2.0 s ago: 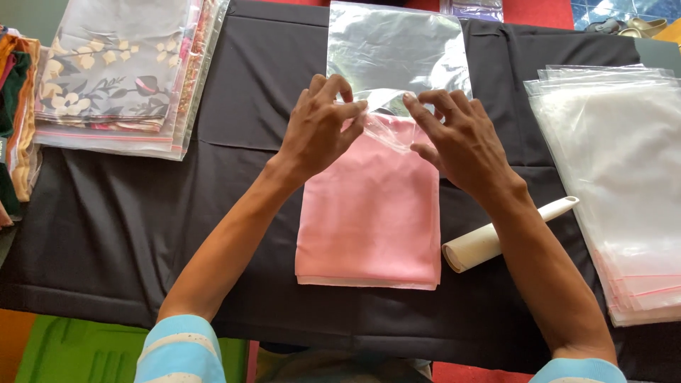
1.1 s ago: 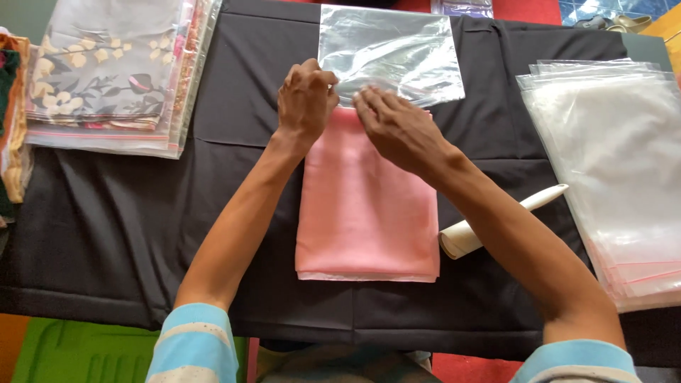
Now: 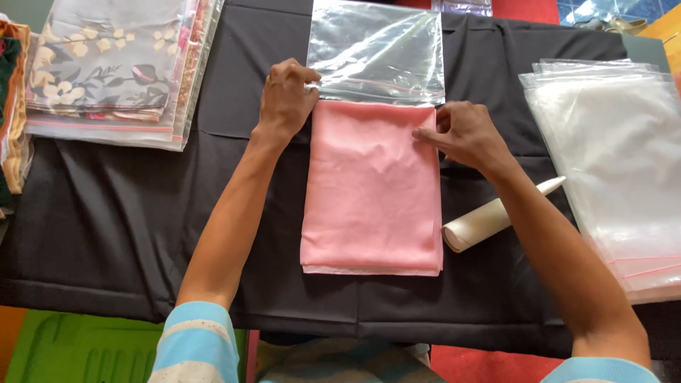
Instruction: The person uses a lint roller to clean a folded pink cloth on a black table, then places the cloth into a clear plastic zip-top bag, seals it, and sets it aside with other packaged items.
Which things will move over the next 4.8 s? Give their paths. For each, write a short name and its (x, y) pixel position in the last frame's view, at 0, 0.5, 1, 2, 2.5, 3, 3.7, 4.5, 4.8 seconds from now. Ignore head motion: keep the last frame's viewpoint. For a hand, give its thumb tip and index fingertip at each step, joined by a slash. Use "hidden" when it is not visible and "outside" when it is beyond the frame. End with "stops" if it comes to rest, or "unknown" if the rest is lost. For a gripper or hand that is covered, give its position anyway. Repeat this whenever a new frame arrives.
left hand: (310, 88)/(317, 79) (310, 92)/(314, 83) (308, 102)/(317, 102) (321, 107)/(327, 94) (335, 127)/(337, 110) (331, 123)/(331, 113) (384, 104)/(384, 108) (382, 123)/(396, 114) (371, 129)/(381, 110)
right hand: (412, 132)/(442, 141) (435, 120)/(416, 113) (447, 120)/(440, 114) (456, 123)/(446, 118) (463, 125)/(448, 118) (430, 118)/(422, 123) (437, 127)/(433, 106) (431, 117)/(451, 95) (435, 119)/(452, 100)

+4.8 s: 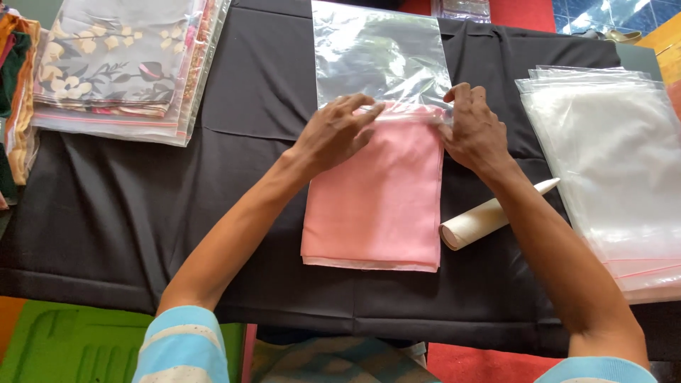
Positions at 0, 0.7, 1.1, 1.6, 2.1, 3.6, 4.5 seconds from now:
white lint roller: (491, 217) (492, 223) (544, 175) stops
left hand: (371, 129)/(381, 111) (339, 131)/(323, 104) (347, 137)/(347, 123) (347, 121)/(347, 125) (356, 123)/(360, 122) (333, 111)/(330, 98) (310, 126)/(317, 120)
right hand: (433, 120)/(450, 102) (522, 217)/(513, 206) (546, 218)/(551, 215) (487, 184)/(476, 163) (336, 155)/(350, 140) (443, 123)/(445, 119) (444, 153)/(448, 132)

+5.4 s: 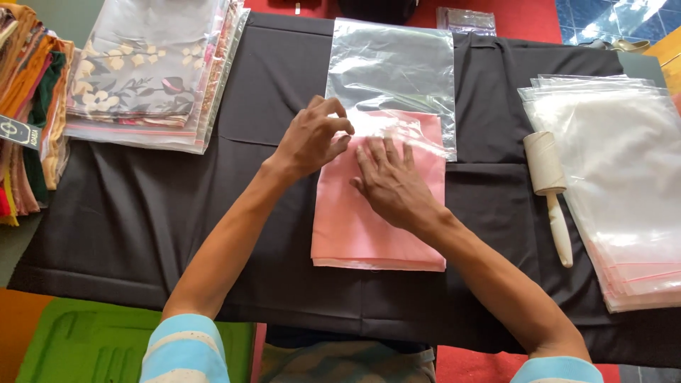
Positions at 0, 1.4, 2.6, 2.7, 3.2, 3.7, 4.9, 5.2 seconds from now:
folded pink cloth: (380, 189) (384, 177) (385, 178) (383, 176) (383, 182) (384, 182) (384, 167) (384, 164)
left hand: (345, 139)/(348, 137) (326, 127)/(332, 118) (380, 343)/(416, 298) (378, 347)/(415, 303) (382, 180)/(393, 166) (356, 149)/(370, 133) (432, 349)/(474, 315) (433, 357)/(471, 323)
right hand: (354, 180)/(360, 149) (377, 164)/(371, 153) (404, 189)/(395, 165) (380, 192)/(375, 164) (375, 178)/(383, 151) (373, 165)/(363, 134) (354, 147)/(356, 129) (364, 137)/(367, 146)

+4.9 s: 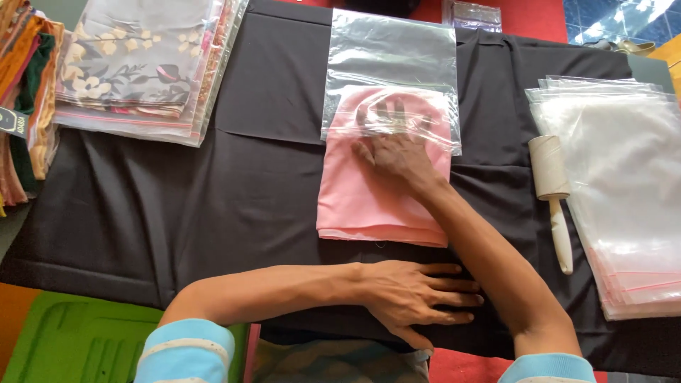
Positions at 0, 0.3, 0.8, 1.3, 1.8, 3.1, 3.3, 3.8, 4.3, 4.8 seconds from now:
folded pink cloth: (386, 166) (386, 163) (385, 161) (387, 156) (387, 132) (389, 67) (389, 62) (396, 68) stops
clear plastic zip-top bag: (393, 79) (393, 79) (393, 76) (391, 77) (389, 69) (390, 64) (391, 66) (398, 74) stops
left hand: (429, 353)/(473, 320) (430, 362)/(470, 329) (372, 136)/(378, 132) (375, 123)/(377, 122) (369, 123)/(374, 122) (370, 119)/(377, 116) (365, 130)/(370, 104) (340, 150)/(324, 103) (332, 202)/(318, 145) (346, 146)/(343, 128)
right hand: (356, 144)/(359, 125) (366, 134)/(369, 143) (385, 148)/(384, 145) (380, 147)/(385, 146) (393, 127)/(397, 137) (364, 118)/(377, 108) (365, 134)/(377, 136) (415, 182)/(409, 155) (402, 206)/(398, 177) (463, 148)/(455, 145)

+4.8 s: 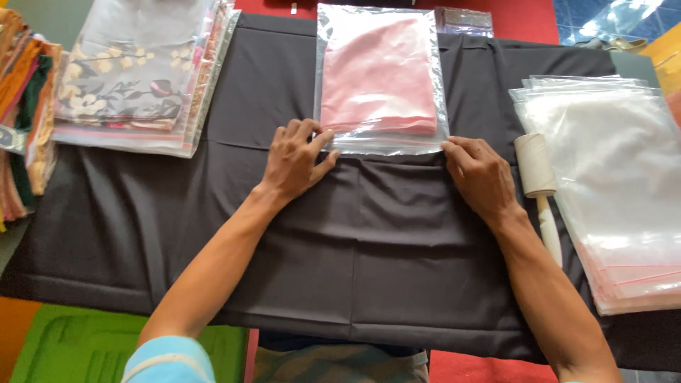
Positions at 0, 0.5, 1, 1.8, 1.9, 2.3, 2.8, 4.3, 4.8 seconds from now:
folded pink cloth: (379, 76) (386, 84) (382, 89) (377, 99) (377, 101) (377, 102) (377, 103) (382, 110) (381, 111)
clear plastic zip-top bag: (380, 81) (387, 88) (383, 93) (377, 102) (379, 103) (378, 104) (377, 108) (383, 115) (383, 116)
left hand: (336, 153)/(332, 135) (325, 147)/(333, 143) (312, 142)/(321, 148) (327, 158)/(334, 153) (331, 159)/(336, 159) (334, 163)/(338, 162) (342, 168)/(350, 168) (358, 180)/(367, 180) (363, 185)/(364, 187)
right hand: (451, 151)/(443, 147) (457, 153)/(455, 145) (447, 158)/(447, 162) (431, 170)/(432, 172) (429, 172)/(432, 173) (418, 179)/(422, 178) (407, 182)/(415, 183) (393, 189)/(401, 187) (385, 190)/(396, 188)

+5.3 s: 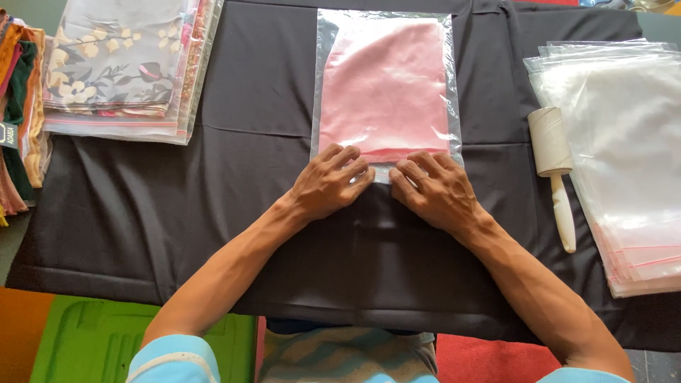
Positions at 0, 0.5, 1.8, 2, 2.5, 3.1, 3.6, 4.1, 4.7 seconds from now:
folded pink cloth: (384, 89) (386, 93) (381, 101) (380, 106) (376, 120) (380, 119) (380, 116) (384, 155) (382, 160)
clear plastic zip-top bag: (386, 95) (388, 99) (383, 103) (380, 107) (376, 128) (381, 123) (381, 121) (383, 164) (379, 169)
left hand: (370, 172)/(367, 174) (370, 176)/(368, 176) (365, 179)/(362, 186) (360, 181)/(352, 187) (332, 112)/(317, 109) (326, 108)/(325, 82) (324, 124)/(322, 86) (315, 111)/(310, 108) (332, 119)/(318, 84)
right hand: (386, 175)/(396, 173) (383, 181)/(392, 176) (408, 184)/(414, 182) (448, 184)/(449, 184) (454, 142)/(459, 131) (435, 109)/(440, 93) (445, 122)/(447, 90) (452, 136)/(451, 129) (454, 129)/(453, 116)

